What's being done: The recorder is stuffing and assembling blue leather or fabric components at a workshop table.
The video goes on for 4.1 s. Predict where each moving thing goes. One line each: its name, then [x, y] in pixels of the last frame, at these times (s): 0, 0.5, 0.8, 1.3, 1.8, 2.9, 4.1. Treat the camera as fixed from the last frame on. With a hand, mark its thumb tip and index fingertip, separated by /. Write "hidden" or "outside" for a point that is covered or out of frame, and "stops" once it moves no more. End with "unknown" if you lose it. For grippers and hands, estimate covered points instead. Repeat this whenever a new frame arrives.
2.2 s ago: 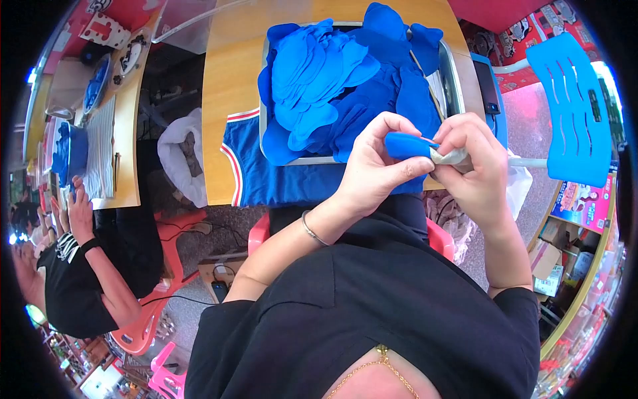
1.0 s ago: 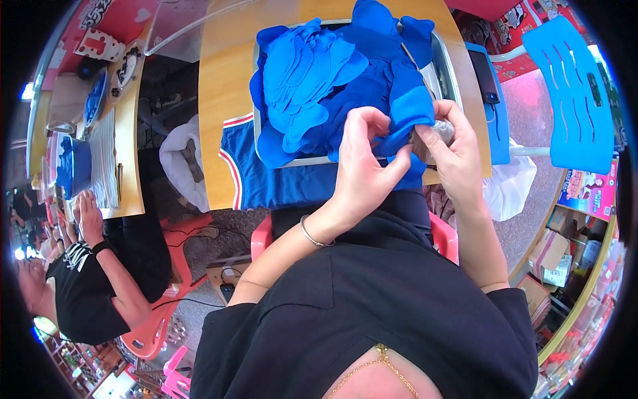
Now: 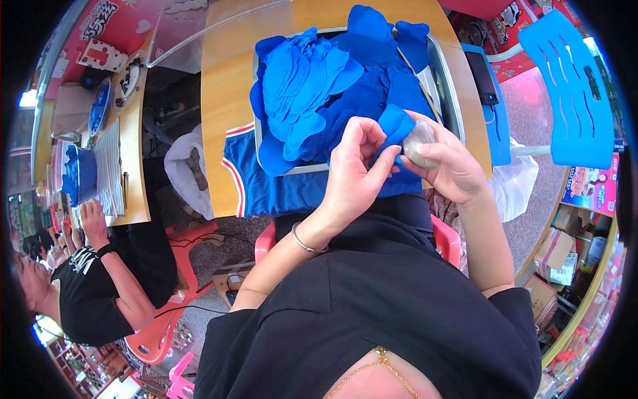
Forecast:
blue fabric toy shell: [395, 128] [399, 129] [401, 132] [395, 129] [368, 142] [335, 166] [316, 168]
small clear plastic bag of grey filling: [420, 145] [426, 138] [430, 140] [422, 136] [388, 137] [337, 146] [328, 158]
left hand: [400, 147]/[387, 135] [404, 156]/[391, 144] [400, 155]/[390, 141] [399, 153]/[391, 152] [369, 147]/[370, 137] [329, 166]/[319, 157] [311, 171]/[307, 166]
right hand: [425, 138]/[408, 111] [417, 132]/[412, 121] [411, 138]/[412, 127] [405, 140]/[412, 122] [394, 149]/[386, 119] [347, 147]/[352, 137] [333, 160]/[329, 151]

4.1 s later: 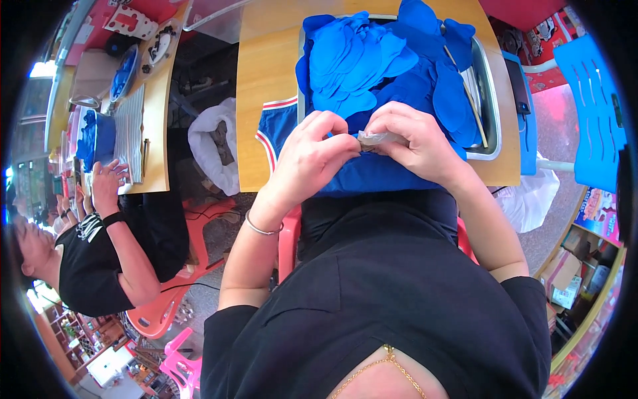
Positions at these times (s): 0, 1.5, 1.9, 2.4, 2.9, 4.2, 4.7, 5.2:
blue fabric toy shell: [361, 150] [343, 145] [339, 141] [331, 143] [339, 140] [405, 148] [402, 143] [388, 153]
small clear plastic bag of grey filling: [375, 141] [349, 148] [346, 143] [350, 146] [345, 149] [407, 156] [412, 160] [390, 145]
left hand: [355, 152]/[352, 146] [332, 156]/[337, 147] [330, 161]/[333, 153] [324, 160]/[326, 152] [334, 166]/[335, 157] [389, 153]/[397, 149] [390, 170]/[399, 166] [370, 159]/[379, 153]
right hand: [379, 144]/[377, 134] [359, 148]/[355, 145] [363, 151]/[349, 149] [356, 148]/[348, 142] [350, 149]/[349, 141] [416, 156]/[417, 152] [420, 159]/[418, 153] [408, 153]/[406, 144]

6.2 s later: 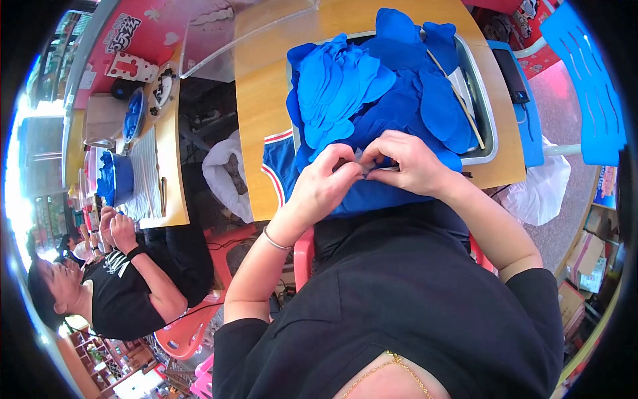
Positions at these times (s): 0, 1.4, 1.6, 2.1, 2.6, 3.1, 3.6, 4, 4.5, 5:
blue fabric toy shell: [371, 168] [386, 165] [392, 161] [391, 164] [394, 156] [405, 161] [396, 176] [412, 198] [391, 195] [362, 172]
small clear plastic bag of grey filling: [363, 166] hidden hidden hidden hidden hidden hidden hidden [396, 196] hidden
left hand: [357, 177]/[359, 173] [368, 192]/[367, 179] [371, 190]/[368, 175] [368, 187]/[362, 168] [361, 169]/[358, 160] [375, 174]/[372, 167] [368, 197]/[363, 194] [379, 231]/[377, 217] [374, 212]/[366, 190] [349, 179]/[343, 163]
right hand: [377, 176]/[372, 161] [399, 173]/[387, 154] [398, 170]/[391, 150] [397, 173]/[391, 154] [398, 165]/[394, 143] [408, 164]/[398, 151] [397, 177]/[387, 165] [417, 194]/[409, 180] [403, 193]/[396, 170] [388, 174]/[378, 159]

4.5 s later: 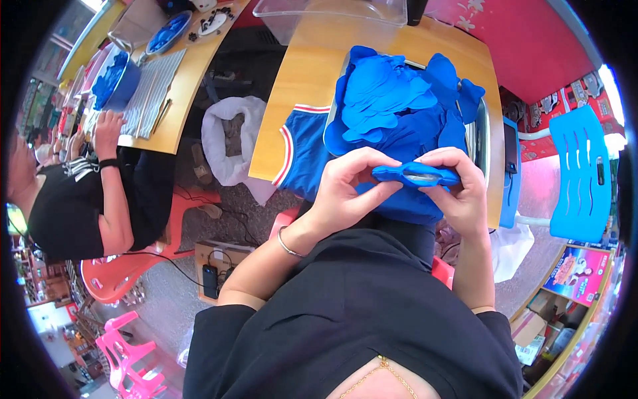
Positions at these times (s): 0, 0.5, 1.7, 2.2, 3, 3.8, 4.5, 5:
blue fabric toy shell: [416, 176] [396, 151] [389, 136] [392, 141] [409, 150] [421, 166] [442, 166] [559, 177]
left hand: [396, 186]/[398, 164] [382, 153]/[383, 138] [368, 121]/[363, 123] [371, 131]/[371, 122] [404, 140]/[398, 139] [401, 151]/[386, 159] [378, 149]/[375, 140] [399, 178]/[405, 157]
right hand: [423, 179]/[428, 156] [413, 162]/[415, 144] [419, 137]/[414, 120] [409, 148]/[417, 126] [427, 139]/[425, 147] [414, 163]/[424, 156] [448, 141]/[450, 150] [523, 136]/[529, 139]

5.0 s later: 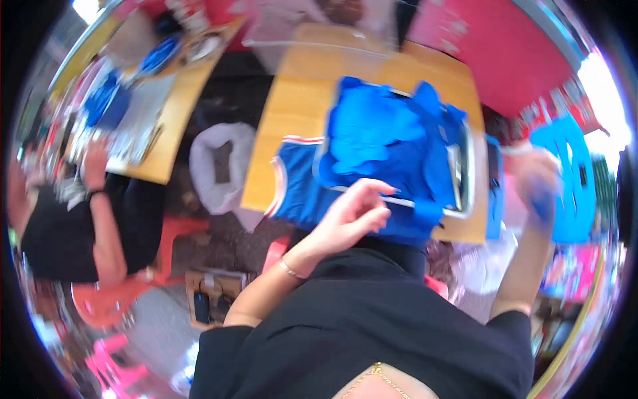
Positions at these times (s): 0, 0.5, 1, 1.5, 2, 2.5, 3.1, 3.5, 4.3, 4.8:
blue fabric toy shell: [541, 199] [470, 174] [436, 182] [428, 184] [421, 187] [423, 183] [413, 178] [410, 181] [404, 180] [412, 174]
left hand: [392, 210]/[397, 190] [403, 197]/[410, 181] [444, 193]/[432, 186] [425, 175]/[417, 185] [413, 164]/[409, 192] [426, 191]/[421, 192] [421, 174]/[419, 184] [418, 176]/[411, 188] [417, 172]/[413, 177] [410, 174]/[412, 168]
right hand: [508, 165]/[513, 167] [476, 158]/[483, 159] [444, 171]/[448, 177] [433, 173]/[435, 181] [429, 175]/[431, 182] [429, 171]/[435, 176] [428, 168]/[424, 177] [426, 165]/[415, 177] [421, 166]/[422, 169] [428, 172]/[428, 156]

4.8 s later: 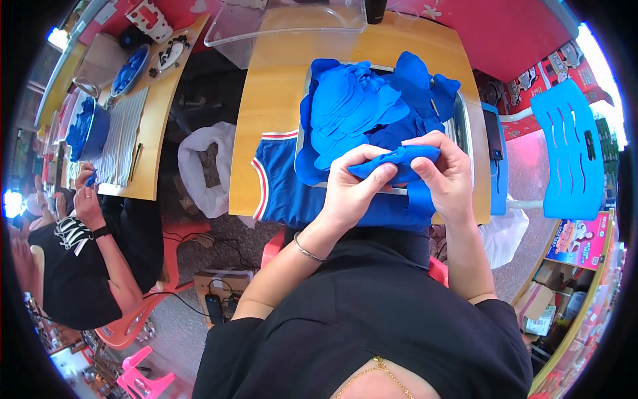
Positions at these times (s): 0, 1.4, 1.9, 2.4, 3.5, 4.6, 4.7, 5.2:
blue fabric toy shell: [396, 164] [365, 162] [359, 165] [351, 166] [341, 167] [350, 164] stops
left hand: [394, 164]/[396, 156] [349, 136]/[392, 130] [375, 180]/[378, 158] [377, 177]/[372, 164] [382, 181]/[373, 165] [380, 173]/[377, 168] stops
right hand: [413, 161]/[413, 141] [382, 193]/[393, 181] [398, 186]/[405, 180] [399, 180]/[405, 176] [396, 179]/[399, 176] [396, 173]/[396, 174] stops

